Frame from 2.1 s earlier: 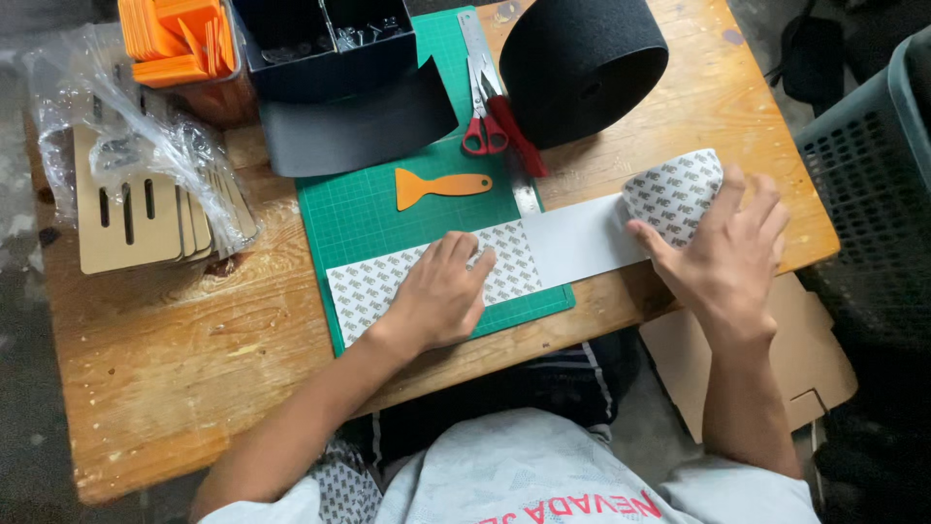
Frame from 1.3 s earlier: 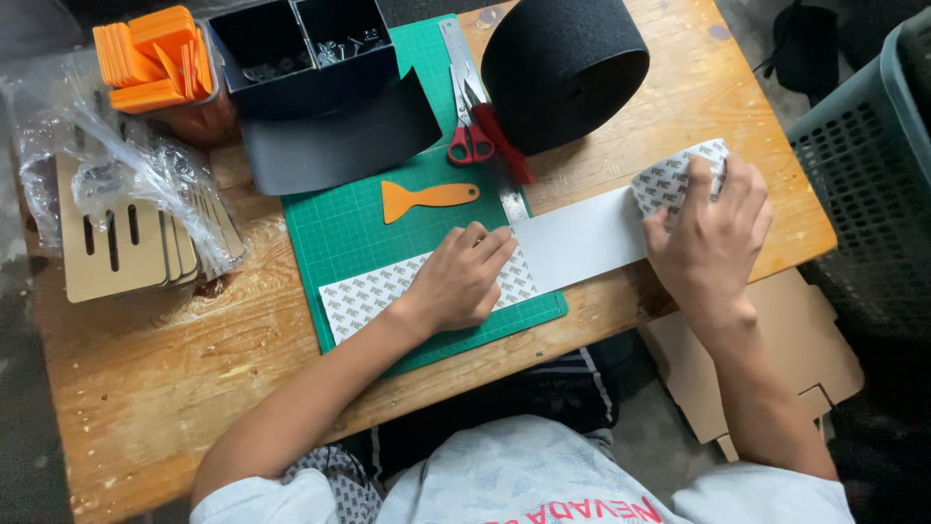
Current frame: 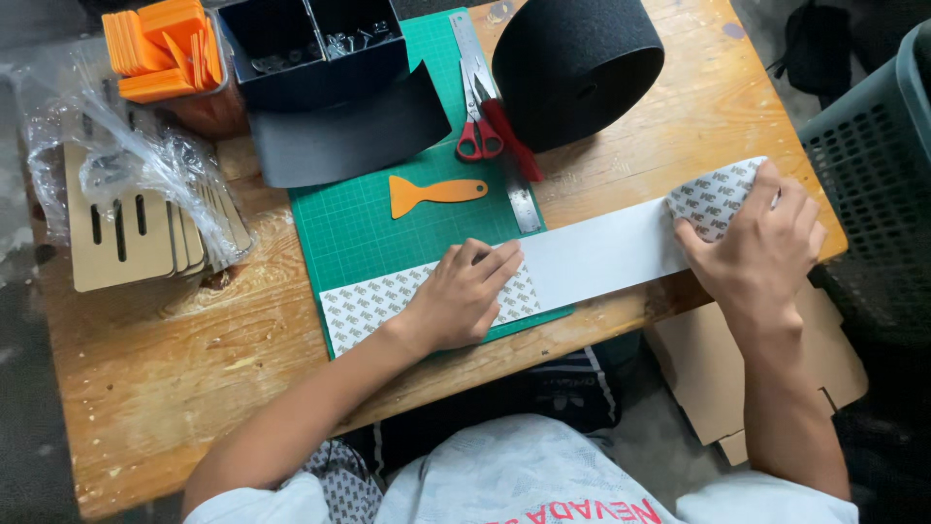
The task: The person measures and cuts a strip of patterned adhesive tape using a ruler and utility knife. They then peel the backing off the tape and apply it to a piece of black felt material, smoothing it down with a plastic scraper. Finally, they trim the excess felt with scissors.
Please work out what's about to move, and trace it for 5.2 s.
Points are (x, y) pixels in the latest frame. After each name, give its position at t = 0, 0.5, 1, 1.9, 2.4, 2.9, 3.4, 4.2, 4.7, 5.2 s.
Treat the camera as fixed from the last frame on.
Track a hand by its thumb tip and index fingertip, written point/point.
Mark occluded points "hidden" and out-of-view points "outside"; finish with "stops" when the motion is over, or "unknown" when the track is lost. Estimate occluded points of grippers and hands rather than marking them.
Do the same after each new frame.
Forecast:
steel ruler: (496, 122) (496, 122) (496, 122) (496, 122) (492, 121) (490, 124) (490, 122) (500, 111) (515, 105) (520, 110)
red utility knife: (509, 135) (509, 135) (509, 135) (509, 135) (508, 156) (505, 178) (511, 171) (514, 166) (524, 159) (535, 154)
right hand: (680, 223)/(770, 167) (686, 211)/(780, 165) (557, 188)/(573, 173) (505, 177)/(526, 153) (532, 179)/(544, 154) (490, 203)/(535, 192) (516, 202)/(553, 200) (537, 189)/(546, 175) (542, 180)/(554, 171) (538, 179)/(548, 177)

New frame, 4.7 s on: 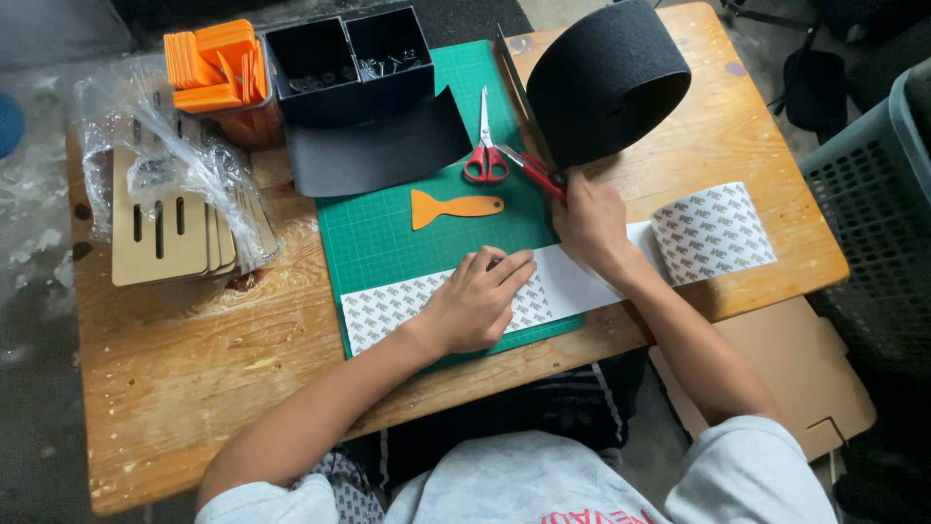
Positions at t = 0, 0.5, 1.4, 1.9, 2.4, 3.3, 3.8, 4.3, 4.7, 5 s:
steel ruler: (534, 128) (540, 133) (613, 158) (624, 172) (620, 190) (547, 334) (543, 335) (545, 336) (552, 335) (551, 328)
red utility knife: (541, 178) (553, 173) (691, 271) (702, 285) (705, 294) (603, 408) (595, 395) (596, 395) (807, 294) (778, 237)
right hand: (558, 198)/(569, 190) (555, 196)/(564, 195) (661, 268)/(667, 280) (671, 281)/(674, 296) (673, 292)/(671, 308) (582, 412)/(597, 435) (569, 398)/(588, 422) (572, 399)/(585, 419) (697, 283)/(806, 285) (680, 256)/(767, 249)

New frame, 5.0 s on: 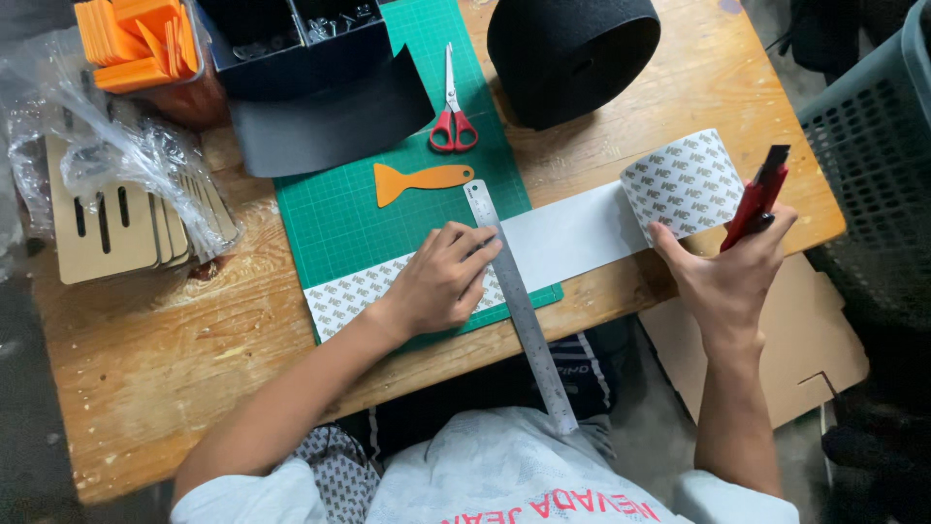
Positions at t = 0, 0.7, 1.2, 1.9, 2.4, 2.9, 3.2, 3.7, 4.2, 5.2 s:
red utility knife: (756, 201) (665, 289) (560, 355) (742, 208) (734, 210) (733, 210) (732, 212) (729, 216) (627, 304) (610, 287)
right hand: (657, 223)/(749, 212) (604, 282)/(663, 283) (526, 366)/(563, 367) (649, 216)/(750, 190) (653, 214)/(735, 205) (652, 216)/(734, 209) (648, 217)/(734, 212) (644, 216)/(736, 221) (604, 274)/(654, 300) (591, 263)/(631, 282)

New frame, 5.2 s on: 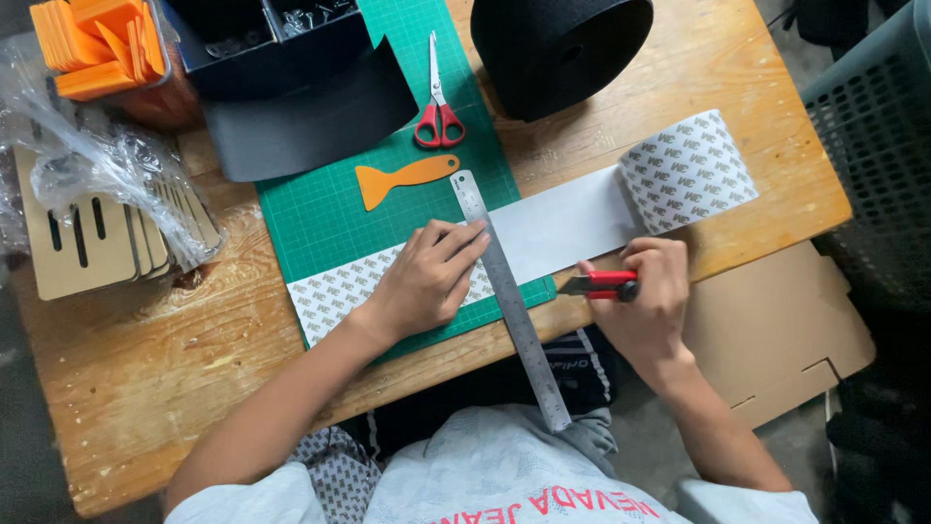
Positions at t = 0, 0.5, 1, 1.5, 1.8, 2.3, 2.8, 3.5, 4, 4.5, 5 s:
red utility knife: (604, 285) (597, 282) (546, 363) (551, 361) (551, 359) (553, 358) (552, 359) (555, 309) (505, 239) (486, 239) (520, 309)
right hand: (583, 260)/(625, 280) (589, 254)/(626, 279) (538, 369)/(559, 374) (534, 361)/(567, 376) (531, 358)/(569, 375) (531, 358)/(569, 373) (531, 357)/(567, 374) (563, 332)/(560, 327) (519, 269)/(527, 231) (504, 287)/(510, 234) (536, 363)/(545, 303)

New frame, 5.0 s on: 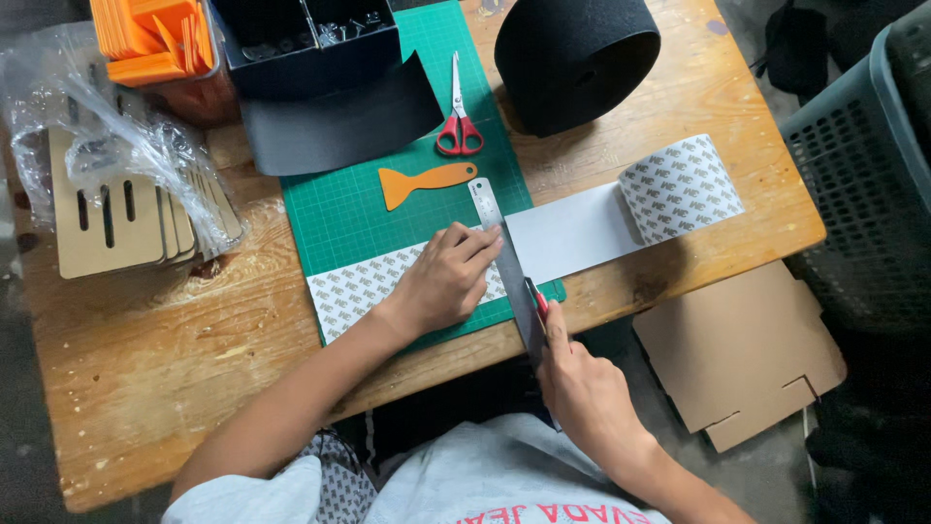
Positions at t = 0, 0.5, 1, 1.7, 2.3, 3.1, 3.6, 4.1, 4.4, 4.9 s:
roll of white patterned adhesive tape: (679, 189) (679, 189) (679, 189) (679, 189) (679, 189) (679, 189) (679, 189) (679, 189) (679, 189) (698, 178)
steel ruler: (519, 303) (523, 304) (521, 303) (521, 304) (522, 303) (503, 146) (496, 102) (504, 104) stops
red utility knife: (540, 306) (558, 240) (505, 122) (515, 141) stops
left hand: (484, 272)/(501, 241) (480, 271)/(503, 243) (481, 270)/(499, 249) (480, 269)/(501, 244) (484, 270)/(501, 239) (486, 268)/(487, 228) (485, 267)/(489, 227) (485, 265)/(492, 225) (482, 267)/(490, 230) (488, 268)/(491, 234)
right hand: (546, 364)/(556, 306) (563, 275)/(570, 238) (514, 158)/(531, 140) (538, 174)/(549, 164) (537, 389)/(572, 395) (548, 215)/(544, 235) (534, 154)/(537, 151) (532, 188)/(554, 175) (570, 197)/(590, 184) (681, 196)/(746, 152)

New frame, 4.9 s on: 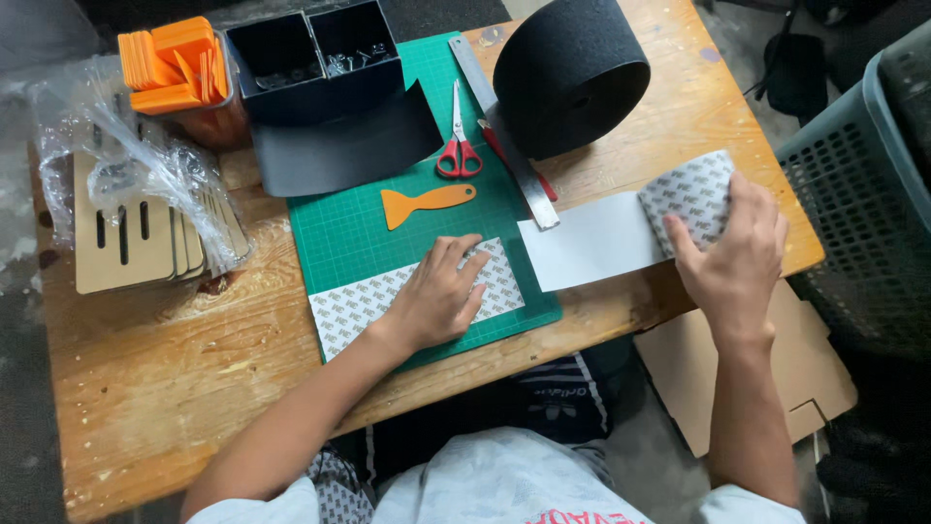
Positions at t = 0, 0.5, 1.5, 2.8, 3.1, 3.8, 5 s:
roll of white patterned adhesive tape: (688, 201) (649, 234) (771, 126) hidden (496, 23) stops
strip of white patterned tape: (416, 298) (417, 299) (416, 302) (416, 302) (416, 306) (408, 328) (415, 330)
left hand: (483, 287)/(486, 254) (483, 287)/(486, 255) (481, 289)/(485, 256) (479, 288)/(484, 258) (485, 290)/(479, 247) (478, 292)/(468, 231) (498, 293)/(480, 290)
right hand: (670, 218)/(732, 177) (656, 242)/(687, 226) (781, 147)/(804, 98) unknown

